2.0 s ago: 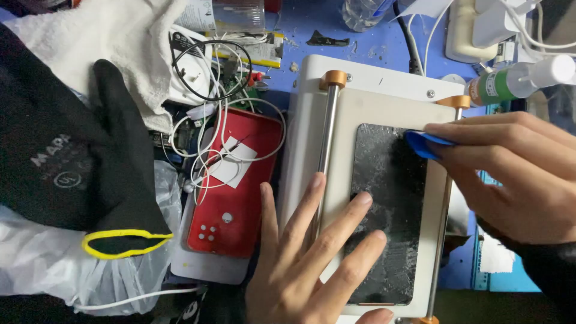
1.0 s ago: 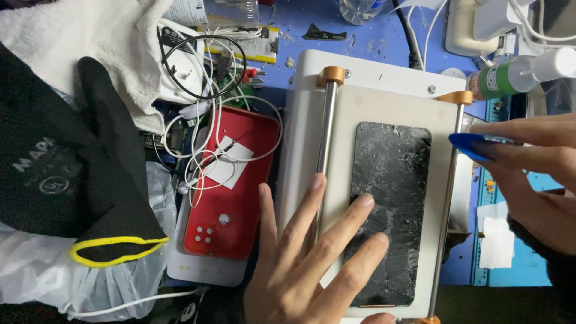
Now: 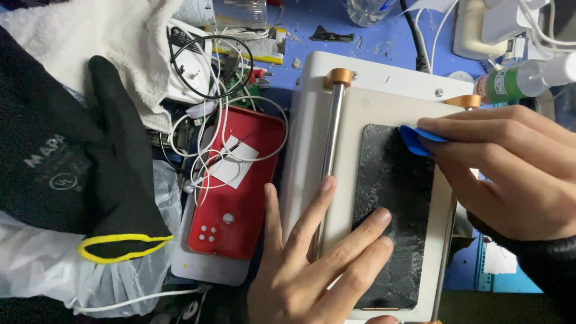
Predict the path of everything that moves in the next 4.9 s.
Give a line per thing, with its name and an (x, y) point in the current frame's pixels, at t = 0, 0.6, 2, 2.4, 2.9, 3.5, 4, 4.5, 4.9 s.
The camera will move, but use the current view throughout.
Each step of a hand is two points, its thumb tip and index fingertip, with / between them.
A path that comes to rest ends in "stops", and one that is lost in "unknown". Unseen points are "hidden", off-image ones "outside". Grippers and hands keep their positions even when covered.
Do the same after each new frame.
blue plastic pry pick: (417, 140) (412, 142) (434, 147) (435, 145) (421, 148) (414, 147) (438, 148) (426, 153) (440, 155)
left hand: (399, 314)/(382, 243) (401, 318)/(380, 245) (404, 321)/(383, 244) (404, 315)/(387, 247) (403, 318)/(382, 245) (399, 315)/(380, 246) (396, 300)/(384, 246) (403, 317)/(382, 246) (404, 318)/(384, 246)
right hand: (436, 150)/(438, 144) (427, 155)/(432, 148) (447, 165)/(450, 153) (446, 167)/(454, 154) (439, 164)/(439, 150) (431, 161)/(434, 150) (447, 169)/(455, 160) (440, 169)/(445, 157) (452, 172)/(458, 163)

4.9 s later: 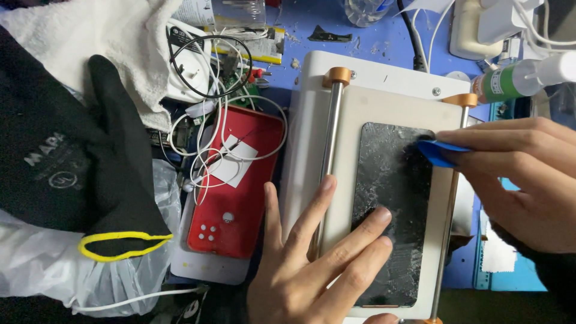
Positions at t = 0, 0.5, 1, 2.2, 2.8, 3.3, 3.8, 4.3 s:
blue plastic pry pick: (436, 152) (414, 149) (446, 149) (455, 147) (455, 153) (489, 145) (452, 152) (453, 157)
right hand: (448, 169)/(453, 160) (429, 163)/(429, 152) (454, 166)/(463, 157) (469, 154)/(473, 160) (470, 154)/(468, 160) (482, 175)/(481, 152) (458, 159)/(460, 152) (463, 170)/(461, 158)

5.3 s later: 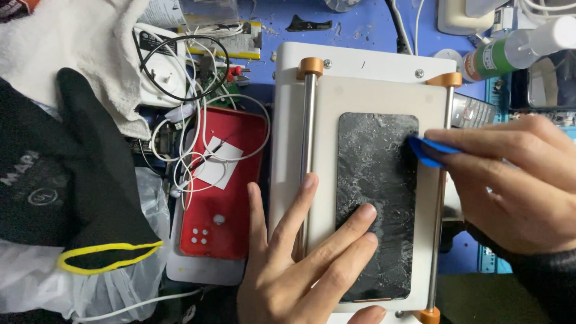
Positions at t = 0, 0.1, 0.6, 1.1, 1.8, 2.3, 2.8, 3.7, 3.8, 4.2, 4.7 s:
blue plastic pry pick: (427, 150) (427, 161) (472, 110) (434, 130) (429, 140) (426, 152) (431, 146) (432, 143) (437, 140) (441, 134) (436, 141)
right hand: (443, 154)/(435, 149) (445, 165)/(440, 161) (476, 133)/(475, 111) (449, 138)/(448, 134) (438, 152)/(446, 151) (439, 160)/(444, 161) (436, 152)/(447, 155) (448, 155)/(449, 154) (454, 145)/(457, 148) (458, 146)/(463, 144) (450, 151)/(456, 151)

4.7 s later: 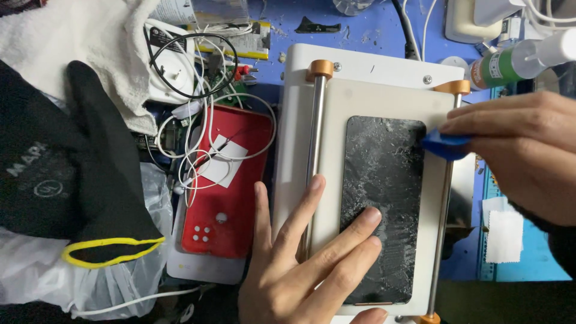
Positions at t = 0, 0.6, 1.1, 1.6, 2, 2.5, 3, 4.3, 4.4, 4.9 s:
blue plastic pry pick: (445, 144) (446, 145) (452, 135) (447, 139) (426, 144) (424, 140) (429, 149) (416, 143) (431, 145) (417, 144)
left hand: (391, 307)/(371, 245) (388, 308)/(368, 248) (389, 309)/(369, 246) (387, 310)/(369, 245) (388, 310)/(368, 245) (385, 316)/(369, 245) (383, 304)/(369, 246) (380, 312)/(364, 244) stops
right hand: (458, 155)/(465, 155) (466, 159)/(468, 159) (467, 147)/(470, 143) (466, 152)/(459, 141) (451, 155)/(436, 143) (435, 158)/(431, 144) (455, 167)/(438, 157) (441, 159)/(431, 149) (441, 164)/(446, 159) (443, 165)/(432, 153)

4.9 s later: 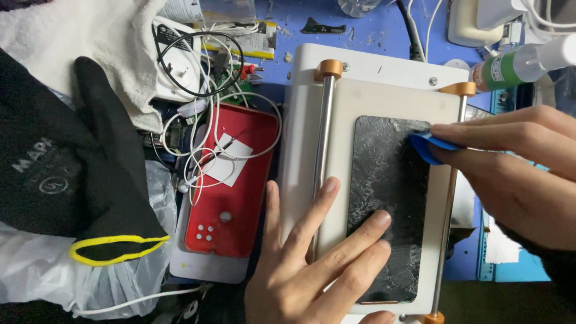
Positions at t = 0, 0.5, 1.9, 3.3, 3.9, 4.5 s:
left hand: (397, 313)/(379, 246) (402, 315)/(383, 246) (402, 317)/(384, 249) (403, 320)/(388, 251) (405, 318)/(384, 249) (408, 316)/(388, 250)
right hand: (453, 168)/(443, 155) (460, 160)/(447, 150) (445, 168)/(434, 146) (447, 163)/(432, 146) (454, 166)/(434, 146) (450, 163)/(443, 154)

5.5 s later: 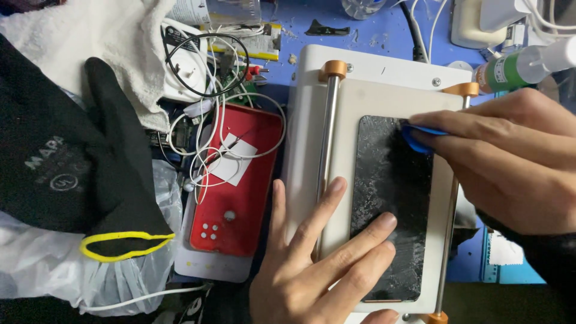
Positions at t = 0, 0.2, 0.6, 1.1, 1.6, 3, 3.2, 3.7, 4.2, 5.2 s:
blue plastic pry pick: (419, 138) (433, 137) (414, 136) (443, 143) (410, 135) (428, 140) (406, 138) (409, 136) (421, 140) (418, 142)
left hand: (402, 312)/(383, 248) (402, 314)/(386, 248) (398, 316)/(383, 246) (384, 275)/(382, 250) (378, 268)/(379, 249) (374, 273)/(375, 252) stops
right hand: (444, 154)/(429, 137) (440, 152)/(442, 147) (440, 142)/(418, 129) (456, 156)/(444, 149) (432, 145)/(412, 132) (438, 155)/(430, 143) (423, 157)/(409, 140) (426, 155)/(410, 138) (432, 153)/(423, 145) (429, 155)/(418, 142)

